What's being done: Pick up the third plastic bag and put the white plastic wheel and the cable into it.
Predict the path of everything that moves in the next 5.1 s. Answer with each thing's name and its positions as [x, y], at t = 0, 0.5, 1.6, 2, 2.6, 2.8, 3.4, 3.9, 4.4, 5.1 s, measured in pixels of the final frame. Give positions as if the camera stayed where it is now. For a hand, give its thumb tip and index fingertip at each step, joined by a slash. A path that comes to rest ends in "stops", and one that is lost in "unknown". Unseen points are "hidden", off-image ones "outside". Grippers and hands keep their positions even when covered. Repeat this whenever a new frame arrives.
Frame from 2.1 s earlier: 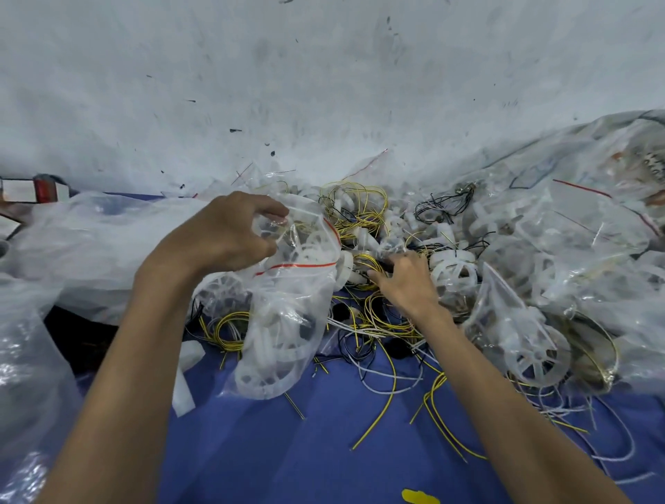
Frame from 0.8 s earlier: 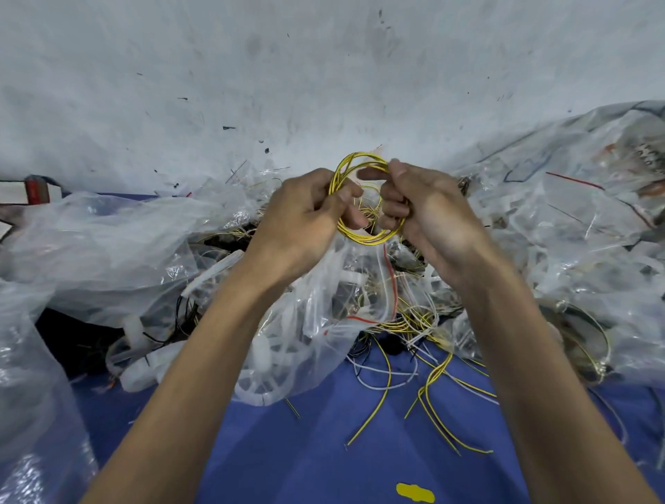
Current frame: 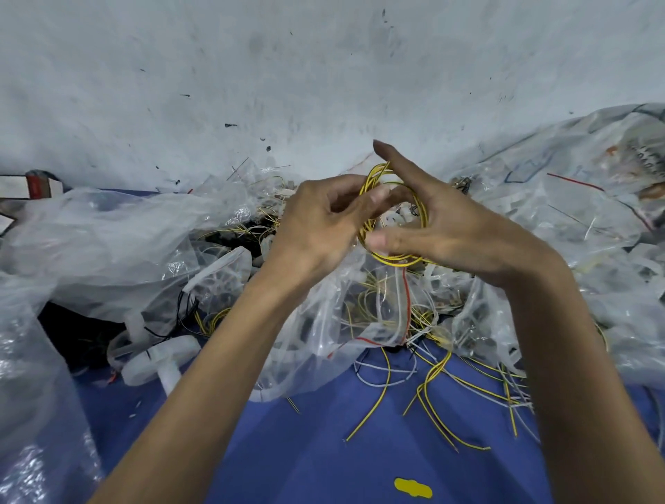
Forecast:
clear zip bag with red seal holding white wheels: [327, 322] [313, 318] [325, 342] [314, 337] [290, 330] [278, 335] [282, 327] stops
coiled yellow cable: [393, 215] [393, 218] hidden hidden [265, 372] [275, 366] stops
coiled white cable: hidden hidden hidden hidden hidden hidden hidden hidden [412, 268] [401, 206]
left hand: [385, 186]/[398, 189] [387, 266]/[354, 248] [398, 238]/[380, 261] [391, 232]/[374, 252] [350, 232]/[335, 247] [330, 228]/[316, 239] [315, 231]/[307, 237] [317, 233]/[308, 238] [319, 235]/[309, 240] [322, 235]/[312, 240]
right hand: [363, 238]/[371, 130] [383, 256]/[364, 181] [332, 327]/[331, 344] [335, 300]/[334, 296] [333, 295]/[329, 305] [314, 311]/[304, 309] [426, 308]/[436, 299] [416, 305]/[429, 301] [407, 251]/[422, 258] [411, 175]/[404, 191]

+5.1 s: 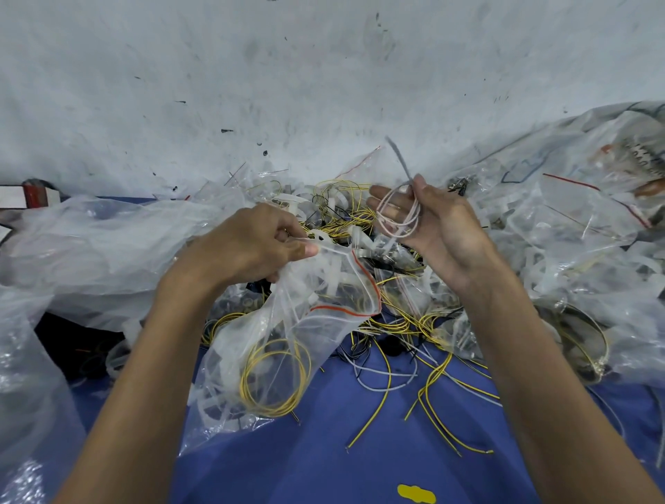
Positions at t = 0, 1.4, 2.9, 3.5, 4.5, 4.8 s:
clear zip bag with red seal holding white wheels: [283, 338] [278, 336] [266, 315] [269, 342] [292, 371] [299, 374]
coiled yellow cable: [274, 377] [269, 376] [264, 361] [269, 380] [267, 385] [269, 386]
coiled white cable: [398, 210] [369, 244] [262, 310] hidden hidden hidden
left hand: [320, 240]/[310, 246] [314, 232]/[310, 234] [255, 197]/[249, 205] [273, 258]/[268, 264] [299, 320]/[307, 319] [313, 328]/[317, 324]
right hand: [408, 179]/[401, 195] [371, 221]/[365, 212] [397, 260]/[377, 253] [383, 291]/[391, 298] [393, 249]/[398, 241] [397, 268]/[401, 267]

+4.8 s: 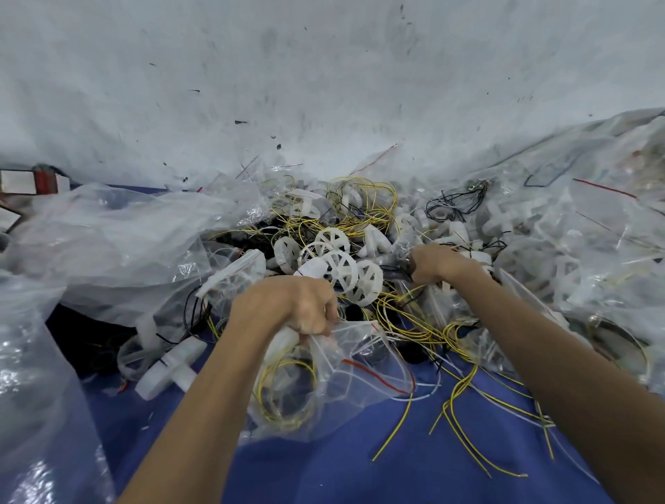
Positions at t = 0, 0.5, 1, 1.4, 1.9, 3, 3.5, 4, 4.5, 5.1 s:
clear zip bag with red seal holding white wheels: [317, 379] [306, 375] [299, 365] [312, 356] [315, 362] [311, 340] [314, 343] [316, 350] stops
thin black cable: [400, 270] [429, 239] [433, 234] [453, 238] [330, 312] [292, 360] [296, 363] [295, 375] stops
small clear bag of metal hardware: hidden hidden hidden hidden hidden [435, 313] [435, 307] [436, 301] [443, 276] [443, 219]
left hand: [333, 332]/[337, 327] [318, 320]/[325, 321] [338, 293]/[315, 301] [363, 250]/[341, 270] [380, 247]/[365, 269] [334, 226]/[325, 245] [349, 238]/[338, 257] [358, 252]/[346, 269] stops
right hand: [417, 271]/[421, 270] [444, 230]/[427, 218] [422, 216]/[433, 228] [422, 190]/[428, 209] [328, 331]/[325, 338] [413, 294]/[418, 286] [429, 293]/[428, 287] [451, 300]/[455, 295] [416, 235]/[432, 236] [458, 182]/[439, 214]

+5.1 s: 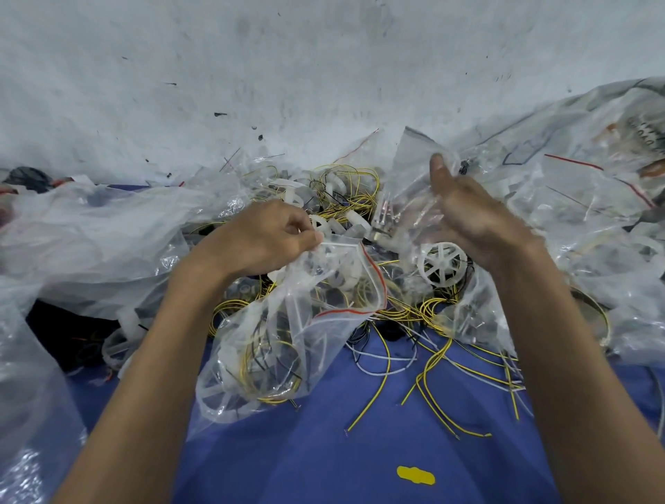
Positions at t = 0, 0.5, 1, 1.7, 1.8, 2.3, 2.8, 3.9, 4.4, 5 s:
clear zip bag with red seal holding white wheels: [289, 330] [288, 330] [289, 328] [294, 332] [296, 332] [304, 330] [306, 327] [390, 216] [429, 226] [388, 256]
coiled yellow cable: [270, 371] [269, 371] [272, 369] [279, 366] [280, 367] [286, 365] [289, 349] [368, 244] [393, 253] [325, 272]
thin black cable: [270, 355] [269, 355] [272, 353] [278, 348] [279, 348] [289, 346] [290, 332] hidden hidden hidden
small clear bag of metal hardware: [410, 197] [392, 186] [394, 177] [360, 188] [368, 187] [384, 174] [374, 188] [389, 196] [414, 261] [431, 254]
left hand: [325, 234]/[316, 250] [322, 232]/[310, 248] [313, 232]/[334, 237] [374, 237]/[340, 253] [363, 224]/[353, 248] [365, 235]/[358, 260] [345, 206]/[335, 228] [312, 201]/[310, 210] [371, 267]/[377, 248] [325, 275]/[316, 253]
right hand: [423, 160]/[411, 194] [402, 193]/[386, 202] [392, 174]/[381, 183] [345, 189]/[331, 194] [339, 213]/[333, 208] [366, 190]/[368, 189] [334, 178]/[343, 202] [390, 201]/[379, 226] unknown

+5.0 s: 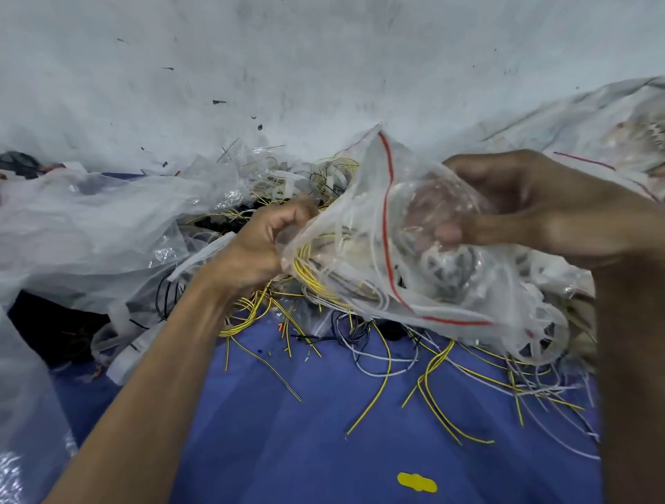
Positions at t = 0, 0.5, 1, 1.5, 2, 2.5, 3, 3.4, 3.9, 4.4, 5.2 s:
clear zip bag with red seal holding white wheels: [395, 255] [330, 282] [305, 368] [311, 383] [284, 373] [262, 365] [260, 365] [261, 364] [280, 358] [284, 354] [281, 359]
coiled yellow cable: [327, 270] [306, 290] [282, 370] [301, 383] [283, 370] [269, 360] [268, 358] [270, 359] [286, 348] stops
coiled white cable: [348, 286] [361, 278] [349, 376] [346, 375] [370, 382] [390, 388] [381, 388] [359, 391] [360, 366] stops
small clear bag of metal hardware: [442, 255] [373, 252] [341, 411] [328, 409] hidden hidden hidden hidden hidden hidden hidden
white plastic wheel: hidden hidden [347, 261] [347, 261] [328, 264] [371, 273] [371, 273] [371, 273] hidden hidden hidden
white plastic wheel: [308, 251] [308, 251] [308, 251] [308, 251] [308, 251] [308, 251] [348, 251] [342, 254] hidden hidden hidden
white plastic wheel: [313, 222] [313, 222] [313, 222] [313, 222] [293, 221] [308, 228] [347, 209] hidden hidden hidden hidden
left hand: [326, 273]/[318, 249] [289, 286]/[280, 268] [290, 307]/[323, 292] [393, 370]/[343, 337] unknown
right hand: [436, 239]/[413, 216] [433, 207]/[429, 227] [385, 243]/[386, 236] [401, 233]/[409, 229] [308, 244]/[314, 212] [325, 238]/[329, 217] [329, 229]/[332, 238] [350, 218]/[348, 209] [284, 257]/[281, 241] [319, 217]/[331, 213] [327, 224]/[332, 215]

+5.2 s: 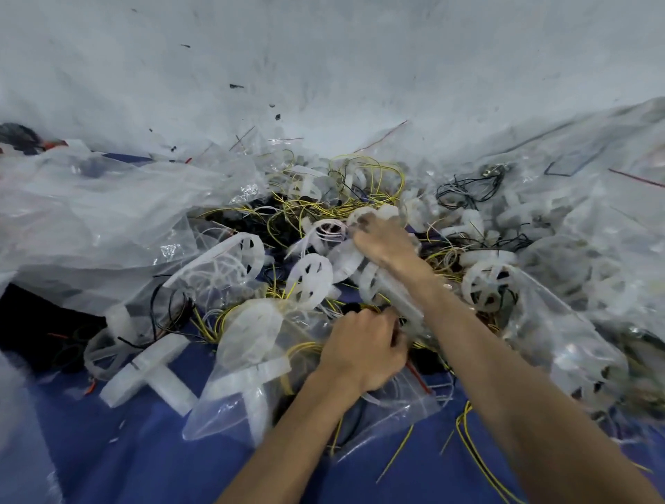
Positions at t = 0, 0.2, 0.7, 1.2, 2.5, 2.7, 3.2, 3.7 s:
clear zip bag with red seal holding white wheels: [296, 379] [293, 378] [287, 377] [331, 376] [314, 353] [313, 356] [312, 350] [319, 345]
coiled yellow cable: [301, 364] [301, 363] [298, 365] [319, 374] [305, 364] [306, 366] [307, 353] [313, 364]
coiled white cable: [387, 393] [387, 395] [382, 393] [389, 358] [368, 338] [370, 340] hidden hidden
small clear bag of screws: hidden hidden [422, 210] [424, 219] [452, 258] [460, 238] [433, 282] [347, 312]
left hand: [407, 321]/[393, 317] [405, 322]/[393, 322] [404, 338]/[391, 347] [390, 291]/[375, 312] [359, 269]/[346, 284] [354, 261]/[375, 247] [371, 291]/[386, 233] [414, 248]/[414, 222]
right hand: [351, 229]/[356, 219] [356, 215]/[368, 196] [423, 230]/[427, 216] [438, 221]/[429, 218] [450, 247]/[468, 209] [463, 237]/[464, 194] [423, 272]/[406, 253] [370, 313]/[358, 327]

